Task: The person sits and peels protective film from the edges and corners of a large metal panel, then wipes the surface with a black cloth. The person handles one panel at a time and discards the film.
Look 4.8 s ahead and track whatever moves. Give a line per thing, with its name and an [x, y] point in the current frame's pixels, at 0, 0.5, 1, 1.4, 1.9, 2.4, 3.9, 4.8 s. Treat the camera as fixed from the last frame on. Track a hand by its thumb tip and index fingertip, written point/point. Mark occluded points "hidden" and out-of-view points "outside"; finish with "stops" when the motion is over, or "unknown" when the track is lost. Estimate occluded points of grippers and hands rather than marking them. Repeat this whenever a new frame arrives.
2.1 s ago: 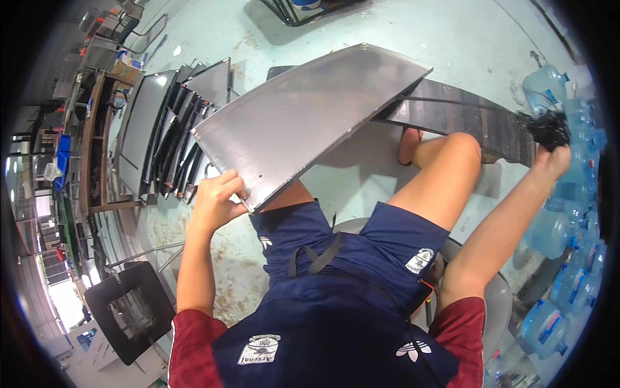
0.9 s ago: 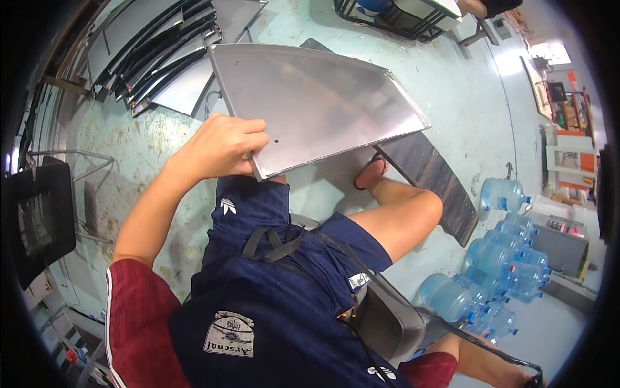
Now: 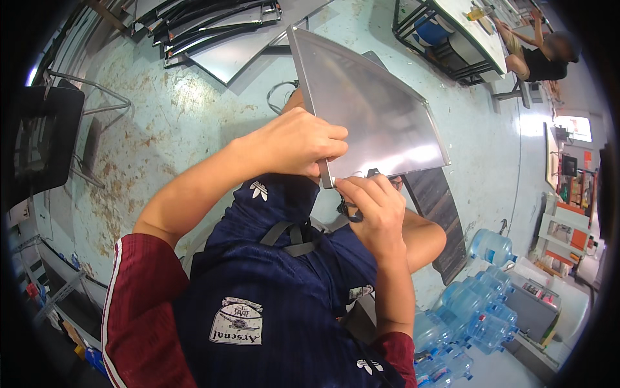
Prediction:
large metal panel: [366, 114] [368, 113] [371, 114] [375, 117] [379, 122] [368, 122] [364, 127] [364, 127]
crumpled black protective film: [356, 202] [380, 192] [487, 208] [512, 246] [464, 221] [427, 191] stops
left hand: [317, 161]/[325, 151] [318, 163]/[320, 151] [320, 161]/[317, 153] [320, 162]/[315, 151] [308, 162]/[309, 153] [289, 184]/[295, 165] [280, 182]/[287, 171] [280, 185]/[284, 171]
right hand: [346, 194]/[343, 184] [398, 153]/[391, 157] [501, 199]/[500, 193] [525, 251]/[530, 246] [470, 204]/[471, 196] [425, 174]/[421, 170] [436, 168]/[433, 176] [435, 177]/[436, 171]

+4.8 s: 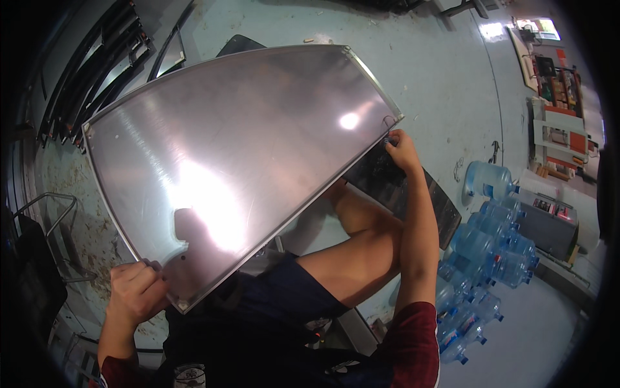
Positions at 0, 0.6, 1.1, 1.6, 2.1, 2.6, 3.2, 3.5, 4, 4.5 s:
crumpled black protective film: [387, 163] [384, 159] [383, 155] [381, 154] [388, 148] [402, 154] [402, 144] [410, 131] [411, 142] [402, 136]
left hand: [168, 293]/[159, 285] [165, 291]/[158, 284] [167, 294]/[158, 286] [166, 293]/[159, 286] [166, 293]/[158, 285] [163, 295]/[158, 288] [160, 302]/[159, 294] [157, 306]/[157, 297] [156, 314]/[156, 302] [157, 318]/[153, 304]
right hand: [389, 144]/[389, 134] [390, 140]/[388, 129] [391, 137]/[389, 130] [386, 140]/[386, 133] [404, 127]/[402, 124] [403, 126]/[411, 124] [396, 121]/[393, 117] [424, 114]/[425, 113] [410, 116]/[413, 127] [405, 111]/[401, 114]

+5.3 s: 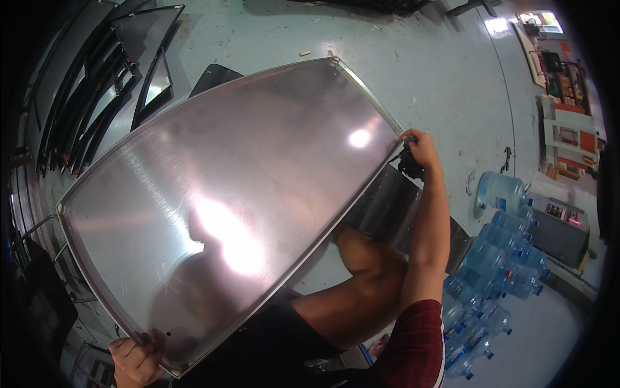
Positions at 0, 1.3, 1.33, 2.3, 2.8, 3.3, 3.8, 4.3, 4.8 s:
large metal panel: [229, 197] [182, 267] [184, 270] [202, 295] [219, 272] [217, 266] outside hidden hidden
crumpled black protective film: [410, 161] [252, 312] [251, 313] [273, 350] [253, 345] [195, 348] [106, 268] [100, 317] [29, 209]
left hand: [157, 361]/[151, 356] [172, 333]/[164, 336] [174, 333]/[165, 335] [267, 362]/[268, 349] [268, 363]/[271, 342] [226, 375]/[232, 349] [95, 262]/[107, 257] [97, 315]/[118, 322] [23, 201]/[34, 207]
right hand: [407, 139]/[404, 136] [261, 288]/[254, 280] [258, 292]/[252, 285] [304, 346]/[286, 338] [289, 345]/[284, 326] [267, 328]/[282, 331] unknown

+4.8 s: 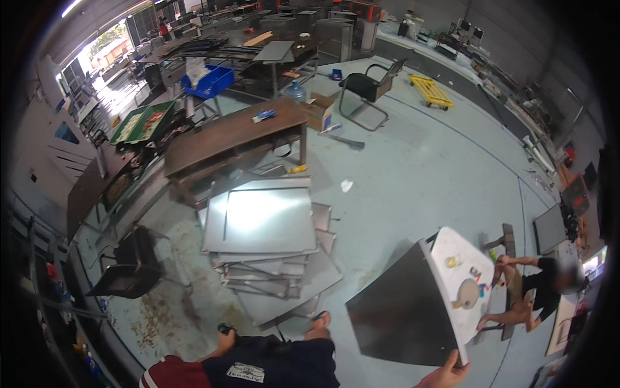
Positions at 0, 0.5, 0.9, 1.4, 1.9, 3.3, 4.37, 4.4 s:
large metal panel: [407, 310] [473, 205] [488, 153] [492, 136] [522, 136] [562, 204] [558, 162] [557, 159]
crumpled black protective film: [226, 331] [301, 261] [358, 149] [399, 130] [451, 102] [558, 195] hidden hidden
left hand: [227, 328]/[227, 330] [313, 262]/[307, 274] [365, 153]/[360, 154] [403, 129]/[400, 133] [452, 100]/[450, 101] [559, 195]/[557, 194] [554, 218]/[555, 222] [553, 216]/[553, 220]
right hand: [455, 350]/[463, 349] [518, 228]/[523, 231] [521, 171]/[521, 174] [513, 142]/[513, 148] [531, 142]/[531, 144] [567, 203]/[565, 202] [557, 146]/[556, 145] [555, 144]/[554, 143]

